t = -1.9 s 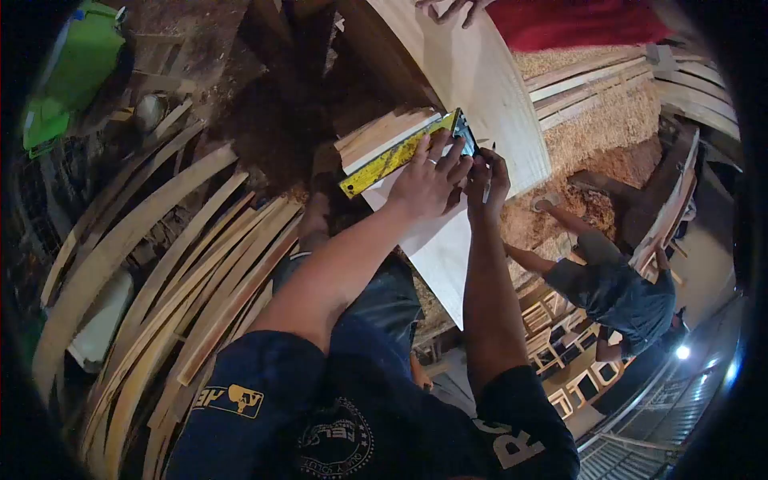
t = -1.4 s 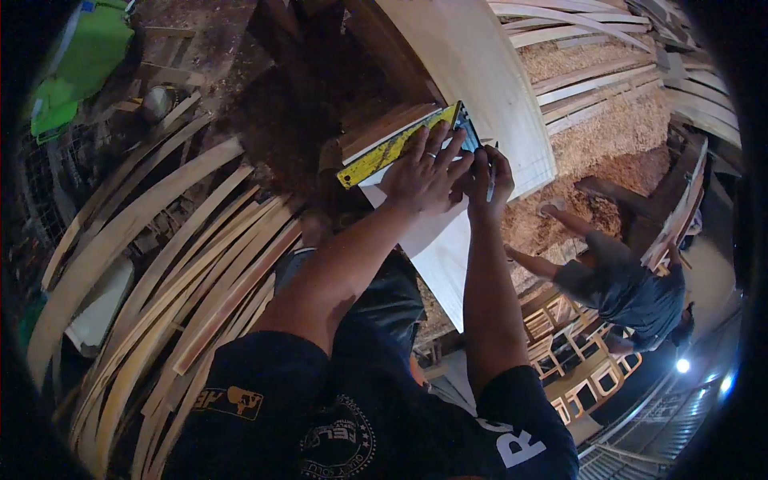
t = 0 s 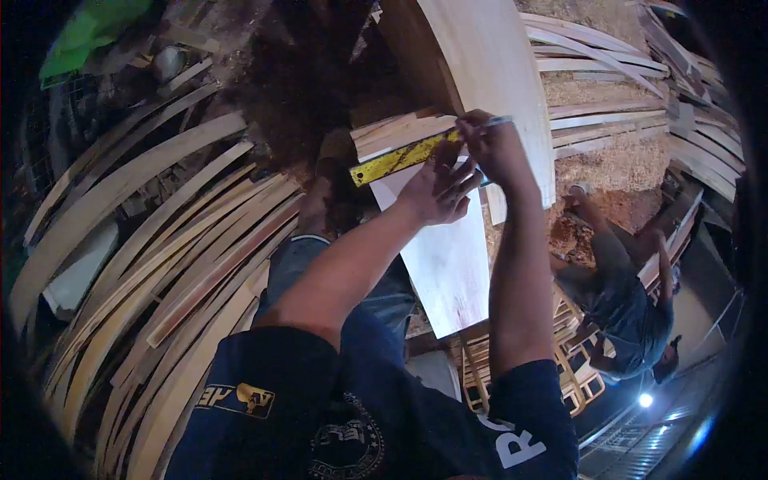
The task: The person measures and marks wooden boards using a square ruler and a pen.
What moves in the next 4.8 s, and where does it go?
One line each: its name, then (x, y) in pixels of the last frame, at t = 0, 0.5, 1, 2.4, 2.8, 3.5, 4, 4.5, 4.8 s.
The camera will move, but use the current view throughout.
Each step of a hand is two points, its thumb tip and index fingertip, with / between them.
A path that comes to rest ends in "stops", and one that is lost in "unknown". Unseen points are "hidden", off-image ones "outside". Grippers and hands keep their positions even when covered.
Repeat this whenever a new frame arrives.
yellow try square: (414, 154) (412, 155) (427, 147) (505, 149) (519, 132) stops
pen: (490, 122) (461, 127) (345, 168) (495, 293) (443, 336) hidden hidden hidden (439, 336)
pale wooden board: (442, 252) (442, 252) (442, 252) (512, 293) (491, 309) (470, 291) (456, 269) (505, 343) (536, 354)
left hand: (468, 199)/(476, 175) (471, 199)/(482, 165) (469, 198)/(478, 174) (481, 195)/(499, 173) (472, 165)/(476, 125) (418, 134)/(402, 108) (386, 102)/(371, 80) (460, 311)/(464, 250) (495, 329)/(492, 239)
right hand: (457, 127)/(456, 124) (438, 133)/(440, 125) (358, 172)/(358, 160) (512, 280)/(516, 280) (450, 331)/(449, 334) (437, 319)/(436, 325) (431, 330)/(430, 325) (471, 361)/(476, 337) (448, 319)/(463, 296)

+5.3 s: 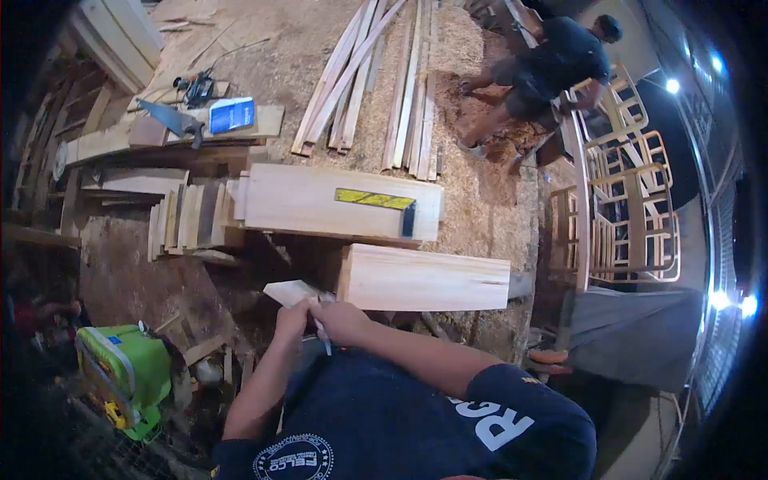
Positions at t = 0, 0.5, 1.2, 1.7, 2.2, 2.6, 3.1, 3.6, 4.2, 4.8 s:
yellow try square: (382, 200) (382, 200) (382, 200) (382, 200) (382, 200) (382, 200) (382, 200) (390, 213) (398, 246) (364, 181)
pen: (323, 336) (349, 320) (387, 337) (382, 332) (396, 349) (398, 365) (408, 327) (428, 235) (430, 267) (404, 204)
pale wooden board: (292, 293) (256, 309) (214, 283) (199, 260) stops
curved wooden board: (342, 203) (342, 203) (342, 203) (342, 203) (343, 206) (339, 209) (340, 213) (347, 225) (367, 248) (378, 261)
left hand: (311, 301)/(315, 305) (249, 308)/(254, 308) (207, 279)/(208, 278) (211, 260)/(204, 256) (253, 214)/(251, 220) (261, 217)/(251, 217) (265, 216)/(258, 221) (276, 247)/(271, 247) (302, 315)/(296, 299) (304, 287)/(296, 274)
right hand: (321, 326)/(322, 317) (336, 316)/(341, 307) (369, 333)/(376, 331) (366, 328)/(372, 328) (384, 343)/(390, 341) (386, 359)/(390, 359) (403, 320)/(405, 321) (418, 232)/(437, 228) (427, 273)/(439, 266) (400, 208)/(415, 199)

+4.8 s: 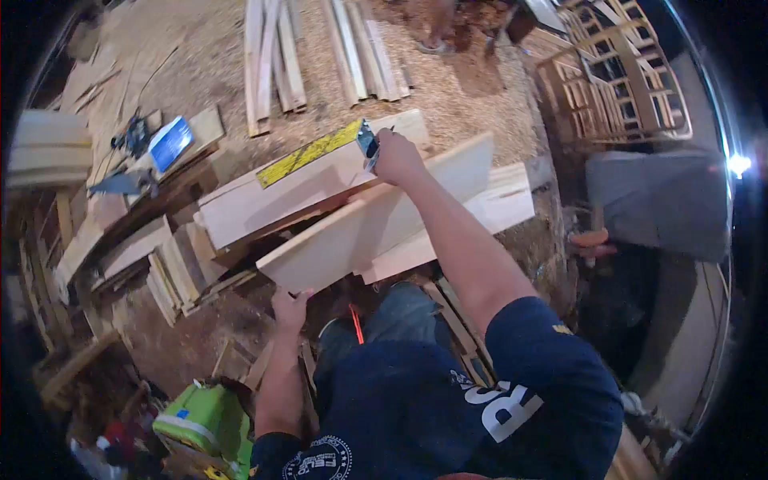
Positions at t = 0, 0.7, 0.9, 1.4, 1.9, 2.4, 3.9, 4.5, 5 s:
pen: (373, 156) (394, 221) (432, 221) (491, 222) (548, 188) (557, 181) (493, 260) (394, 255) (398, 257)
curved wooden board: (378, 218) (401, 225) (443, 214) (470, 216) (458, 213) (462, 207) (470, 222) (438, 225) (436, 226)
left hand: (309, 291)/(296, 281) (320, 282)/(308, 275) (340, 256)/(335, 247) (363, 242)/(351, 232) (377, 246)/(359, 239) (360, 234)/(346, 227) (377, 241)/(362, 235) (377, 246)/(359, 237) (378, 244)/(364, 243)
right hand: (371, 164)/(385, 144) (377, 234)/(378, 206) (428, 211)/(426, 202) (494, 198)/(491, 192) (550, 183)/(548, 181) (558, 180)/(560, 168) (469, 257)/(467, 251) (366, 250)/(364, 243) (364, 248)/(362, 240)

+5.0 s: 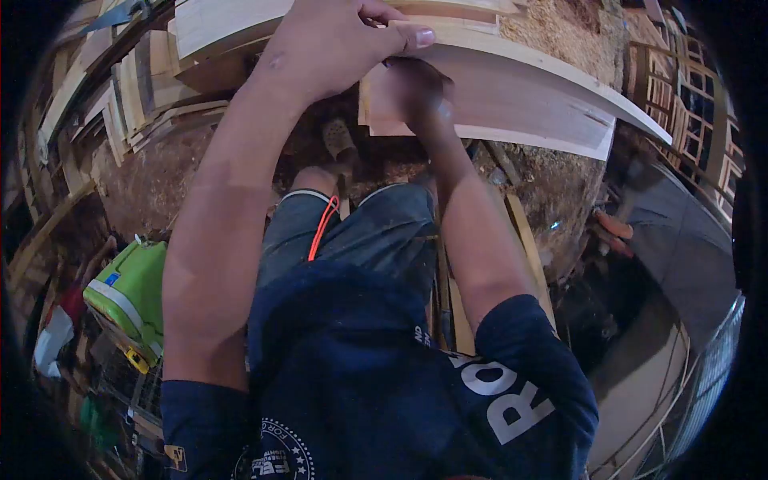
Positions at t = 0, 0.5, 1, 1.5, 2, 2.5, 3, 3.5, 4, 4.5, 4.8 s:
pen: (442, 107) (441, 104) (420, 86) (452, 105) (572, 179) (634, 162) (625, 141) stops
curved wooden board: (522, 84) (518, 81) (524, 85) (538, 89) (601, 114) (610, 122) (593, 115) (595, 116) stops
left hand: (430, 36)/(400, 36) (432, 36)/(400, 34) (439, 38)/(405, 31) (424, 41)/(390, 32) (543, 82)/(518, 41) (606, 107)/(594, 80) (592, 100)/(583, 74) (593, 99)/(588, 76) (601, 102)/(597, 82) stops
right hand: (390, 73)/(391, 60) (389, 74)/(390, 60) (392, 76)/(390, 61) (420, 100)/(422, 90) (551, 160)/(551, 158) (631, 149)/(627, 145) (620, 128)/(621, 124) stops

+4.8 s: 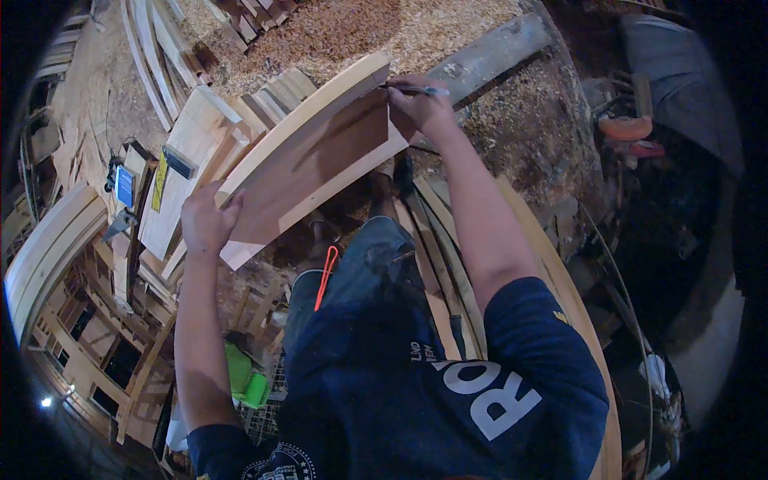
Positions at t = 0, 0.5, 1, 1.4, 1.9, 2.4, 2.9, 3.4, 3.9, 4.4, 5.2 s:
yellow try square: (161, 179) (161, 179) (161, 179) (161, 179) (161, 179) (161, 179) (159, 181) (97, 178) (199, 224) (300, 213) (362, 125)
pen: (416, 89) (416, 87) (477, 143) (447, 204) (350, 183) (187, 221) (178, 182) (118, 196) (247, 280) (334, 262) (400, 180)
curved wooden board: (306, 152) (305, 152) (301, 155) (253, 192) (250, 192) (236, 205) (224, 226) (206, 213) (159, 198) (165, 189) (174, 161)
left hand: (241, 193)/(223, 184) (241, 193)/(224, 188) (240, 196)/(221, 182) (233, 200)/(225, 184) (214, 208)/(224, 197) (196, 232)/(204, 223) (208, 268)/(203, 258) (165, 243)/(172, 234) (138, 239)/(134, 223) (174, 225)/(170, 212) (367, 203)/(373, 152)
right hand: (389, 93)/(390, 83) (390, 93)/(391, 83) (456, 137)/(457, 134) (444, 201)/(444, 201) (329, 181)/(331, 165) (172, 209)/(172, 189) (168, 184)/(167, 164) (117, 200)/(119, 172) (231, 267)/(245, 256) (320, 260)/(331, 258) (378, 170)/(379, 171)

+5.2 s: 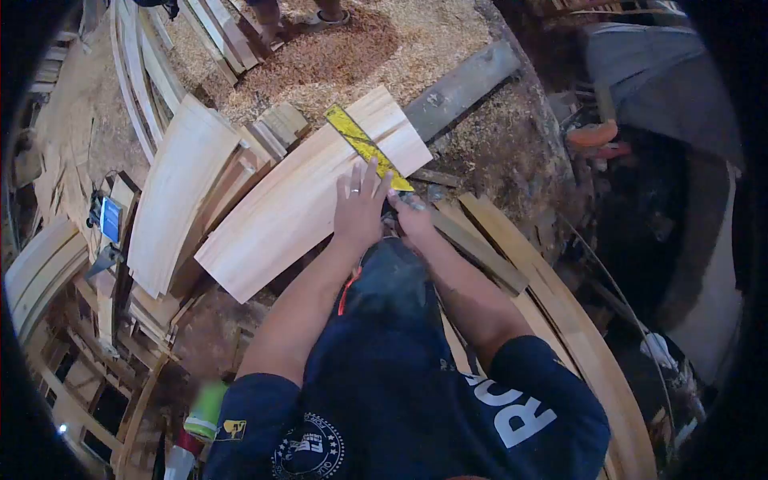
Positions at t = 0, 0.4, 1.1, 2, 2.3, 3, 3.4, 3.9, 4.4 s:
yellow try square: (372, 152) (377, 143) (387, 136) (388, 137) (388, 136) (388, 137) (388, 137) (390, 137) (325, 180)
pen: (409, 202) (435, 187) (442, 181) (468, 149) (406, 109) (454, 180) (399, 85) (456, 183) (366, 228)
left hand: (382, 224)/(389, 175) (389, 214)/(401, 168) (398, 205)/(411, 161) (395, 203)/(408, 159) (393, 196)/(408, 161) (393, 203)/(406, 159) (395, 203)/(408, 160) (392, 197)/(406, 161) (314, 239)/(307, 221)
right hand: (389, 194)/(388, 195) (412, 183)/(411, 181) (420, 175)/(420, 176) (443, 133)/(440, 138) (387, 101)/(385, 94) (433, 169)/(429, 164) (374, 89)/(371, 86) (438, 179)/(435, 173) (339, 239)/(338, 232)

